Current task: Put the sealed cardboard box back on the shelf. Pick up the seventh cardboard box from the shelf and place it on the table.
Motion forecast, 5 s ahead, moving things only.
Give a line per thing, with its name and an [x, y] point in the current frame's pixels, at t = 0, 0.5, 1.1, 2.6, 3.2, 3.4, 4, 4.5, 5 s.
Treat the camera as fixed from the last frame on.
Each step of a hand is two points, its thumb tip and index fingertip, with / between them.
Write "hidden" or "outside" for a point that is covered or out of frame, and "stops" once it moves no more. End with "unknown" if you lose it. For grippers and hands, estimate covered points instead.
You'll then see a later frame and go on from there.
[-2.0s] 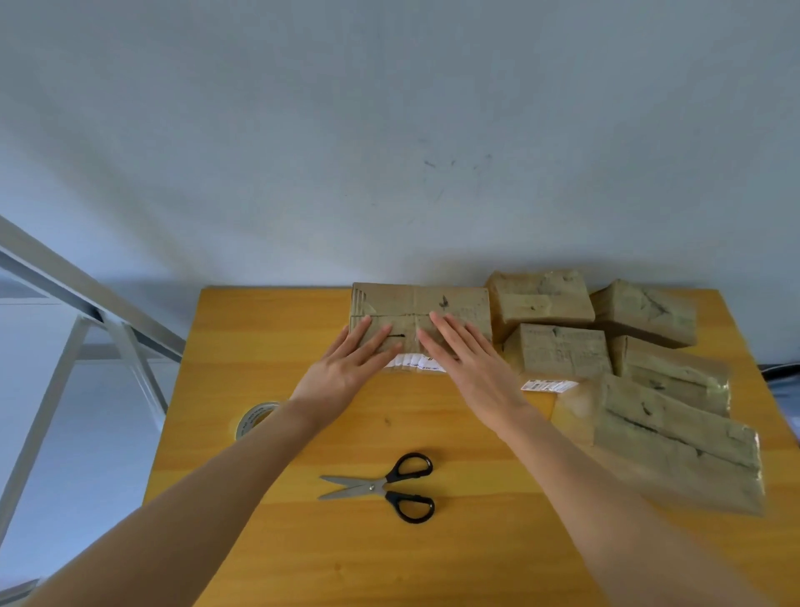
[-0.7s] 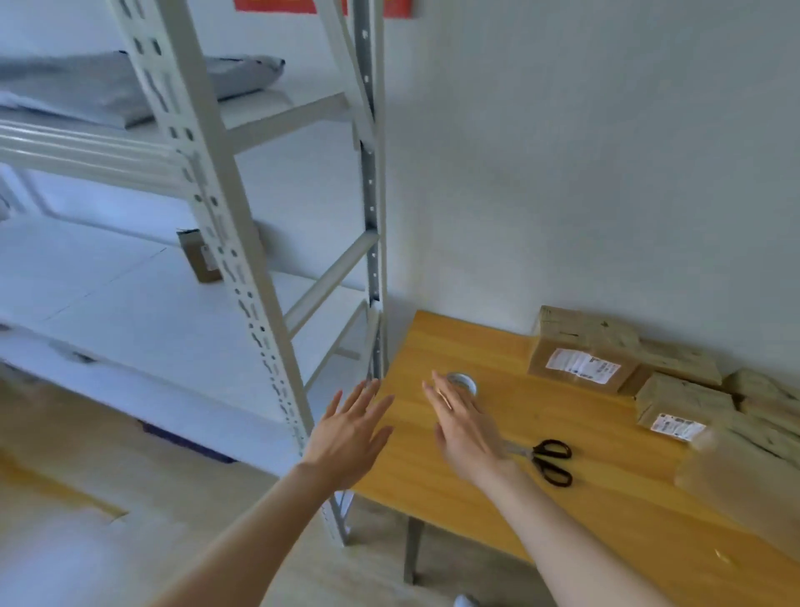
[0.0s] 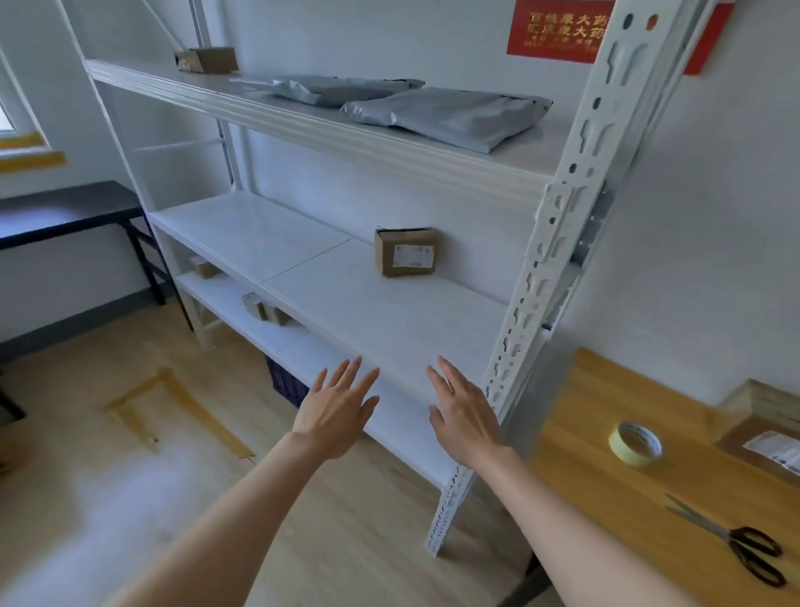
small cardboard box with white label: [406, 252] [406, 252] [406, 252] [363, 304] [370, 447] [410, 498] [665, 552] [757, 497] [779, 456]
left hand: [377, 391]/[377, 358] [340, 307]/[342, 286] [368, 254]/[373, 236] [337, 290]/[348, 285] [338, 414]/[358, 410] [381, 456]/[403, 452] [632, 504]/[644, 496] [731, 464]/[739, 458] [740, 434]/[753, 417]
right hand: [431, 396]/[431, 358] [402, 302]/[408, 276] [402, 256]/[412, 241] [386, 304]/[399, 294] [393, 465]/[423, 451] [438, 530]/[474, 518] outside/[767, 580] outside outside

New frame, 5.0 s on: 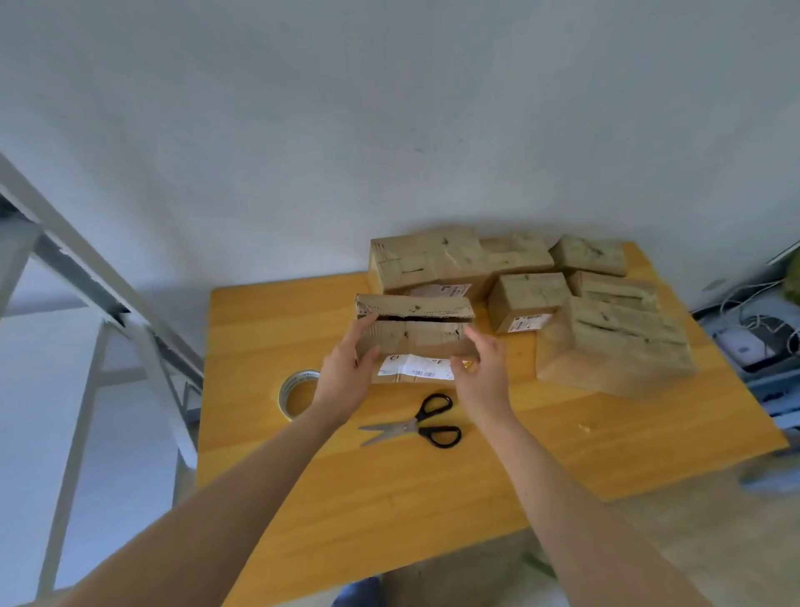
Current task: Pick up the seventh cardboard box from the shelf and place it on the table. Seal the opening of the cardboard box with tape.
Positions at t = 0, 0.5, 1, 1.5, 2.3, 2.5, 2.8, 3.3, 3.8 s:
roll of clear packing tape: [304, 395] [304, 395] [304, 395] [304, 395] [303, 396] [313, 395] [305, 383] [296, 343] [310, 338]
left hand: [373, 346]/[377, 314] [390, 345]/[376, 309] [415, 347]/[390, 314] [383, 369]/[366, 326] [311, 423]/[263, 399] [309, 429]/[289, 402] [300, 400]/[285, 385] [294, 373]/[275, 338] [312, 364]/[301, 311]
right hand: [453, 357]/[460, 325] [439, 356]/[457, 315] [423, 358]/[420, 314] [421, 365]/[414, 321] [290, 395]/[298, 395] [286, 400]/[298, 413] [294, 385]/[291, 402] [317, 328]/[320, 337] [355, 311]/[350, 316]

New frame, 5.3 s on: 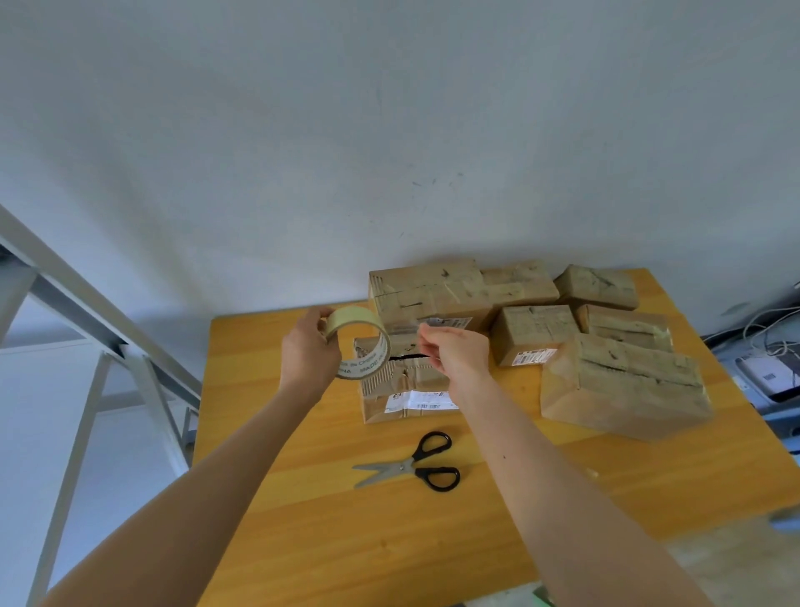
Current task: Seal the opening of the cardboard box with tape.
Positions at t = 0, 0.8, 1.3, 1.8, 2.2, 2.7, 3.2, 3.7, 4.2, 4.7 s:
roll of clear packing tape: [354, 342] [320, 358] [322, 360] [328, 357] [330, 359] [325, 363] [324, 366] [322, 375] [320, 384] [312, 383]
left hand: [328, 332]/[333, 312] [296, 356]/[312, 328] [287, 369]/[338, 321] [294, 363]/[355, 321] [297, 363]/[354, 326] [294, 368]/[346, 326] [293, 369]/[363, 332] [294, 389]/[362, 346] [307, 391]/[337, 340] [330, 387]/[331, 361]
right hand: [420, 331]/[422, 331] [473, 333]/[474, 335] [484, 342]/[485, 343] [482, 346]/[485, 350] [472, 353]/[468, 361] [432, 356]/[464, 316] [419, 394]/[434, 328] [410, 389]/[425, 335] [343, 397]/[359, 345] [351, 403]/[354, 357]

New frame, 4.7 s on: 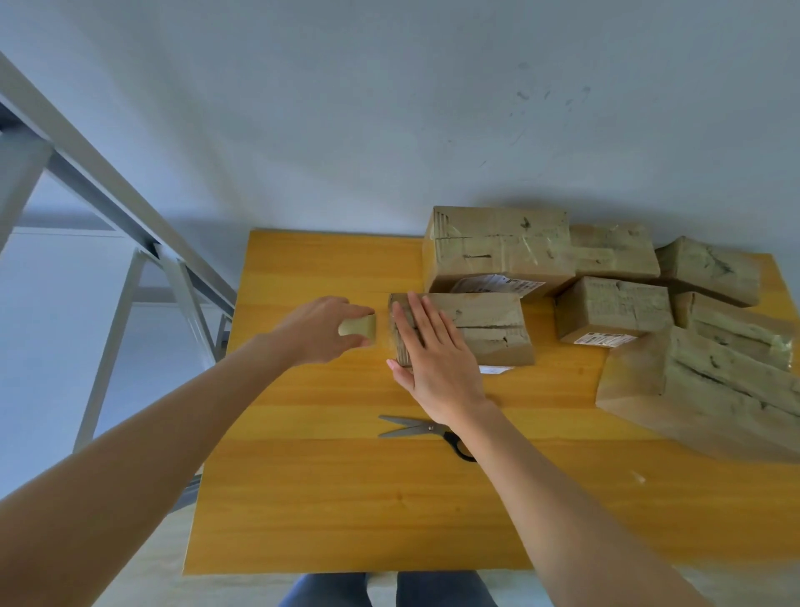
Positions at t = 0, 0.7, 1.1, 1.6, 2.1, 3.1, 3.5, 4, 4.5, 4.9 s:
roll of clear packing tape: [351, 329] [348, 334] [346, 337] [338, 340] [345, 339] [304, 361] [325, 378] [334, 390] [391, 355] [367, 346]
black-handled scissors: [440, 428] [443, 427] [441, 434] [405, 410] [405, 383] [405, 409] [397, 406] [400, 413] stops
left hand: [369, 334]/[374, 304] [376, 343]/[381, 315] [374, 345]/[379, 318] [376, 346]/[376, 321] [380, 349]/[375, 319] [346, 354]/[336, 333] [355, 391]/[349, 349] [366, 408]/[360, 365] [378, 370]/[378, 320] [325, 351]/[365, 297]
right hand: [389, 357]/[400, 306] [468, 436]/[453, 403] [448, 451]/[459, 431] [374, 397]/[391, 440] [380, 381]/[409, 415] [402, 429]/[432, 405] [410, 414]/[423, 399] [356, 365]/[360, 364] [440, 352]/[434, 359] [508, 332]/[502, 340]

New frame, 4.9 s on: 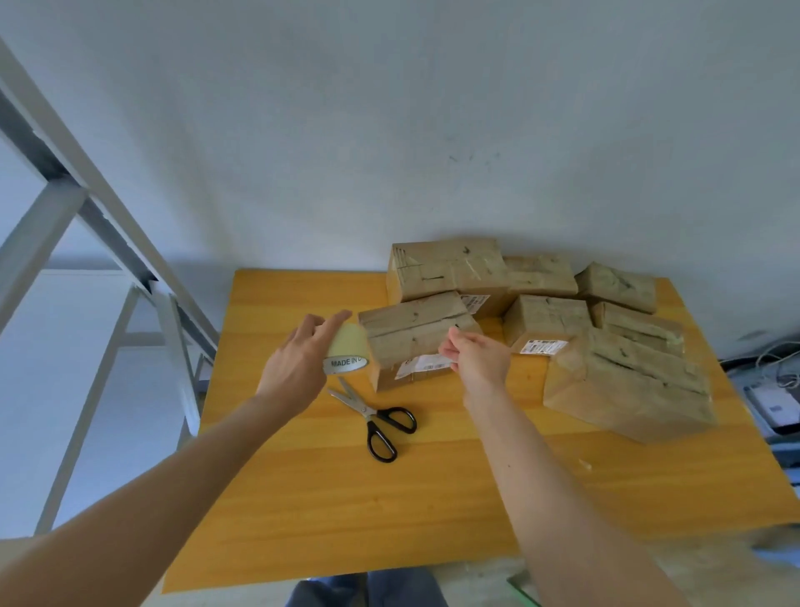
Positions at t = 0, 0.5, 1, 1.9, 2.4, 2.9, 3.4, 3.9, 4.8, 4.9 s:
roll of clear packing tape: [342, 349] [313, 359] [312, 360] [316, 375] [315, 399] [313, 385] [306, 377] [302, 375] [292, 381] [293, 383]
black-handled scissors: [371, 415] [371, 415] [371, 415] [371, 415] [371, 415] [371, 415] [401, 443] [375, 390] [381, 419] [383, 428]
left hand: [307, 355]/[340, 308] [276, 364]/[343, 338] [278, 377]/[348, 339] [280, 397]/[344, 343] [349, 401]/[338, 351] [342, 359]/[334, 356] [341, 358]/[330, 357] [335, 366]/[330, 359] [309, 383]/[313, 371] [308, 384]/[311, 373]
right hand: [457, 332]/[453, 337] [470, 317]/[472, 322] [468, 321]/[470, 321] [410, 368]/[421, 325] [401, 386]/[402, 352] [382, 436]/[391, 408] [379, 463]/[402, 460] [360, 392]/[373, 422] [360, 424]/[403, 442] [366, 444]/[398, 450]

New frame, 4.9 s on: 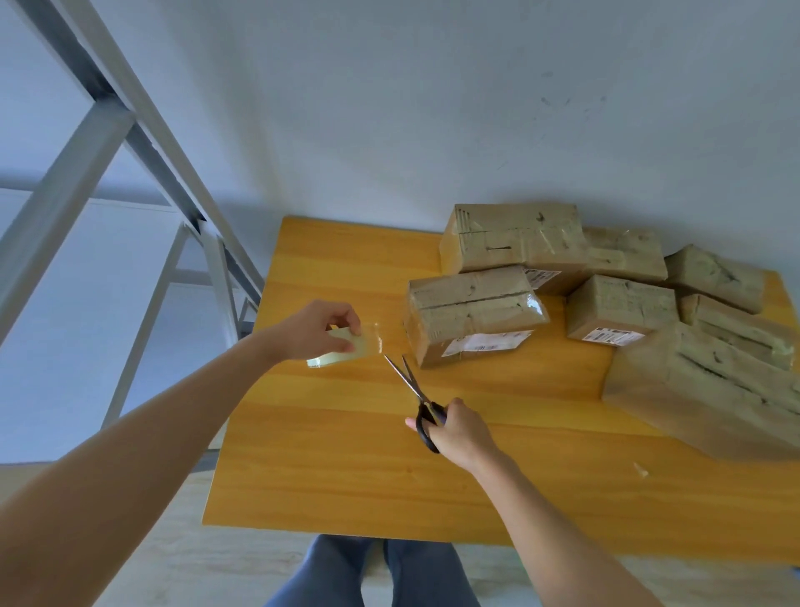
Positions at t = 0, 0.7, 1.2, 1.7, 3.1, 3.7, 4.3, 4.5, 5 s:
roll of clear packing tape: [336, 345] [357, 364] [351, 370] [355, 367] [363, 355] [358, 351] stops
left hand: [350, 348]/[354, 337] [368, 372]/[366, 360] [363, 382]/[380, 350] [355, 388]/[362, 369] [389, 339]/[369, 329] [458, 311]/[455, 281] [467, 322]/[460, 279] [457, 314]/[435, 270] [455, 319]/[407, 276]
right hand: [405, 416]/[437, 426] [420, 367]/[411, 388] [383, 366]/[384, 367] [379, 372]/[382, 377] [472, 305]/[471, 300] [466, 316]/[468, 284] [479, 327]/[480, 288] [489, 326]/[498, 285] [512, 298]/[516, 290]

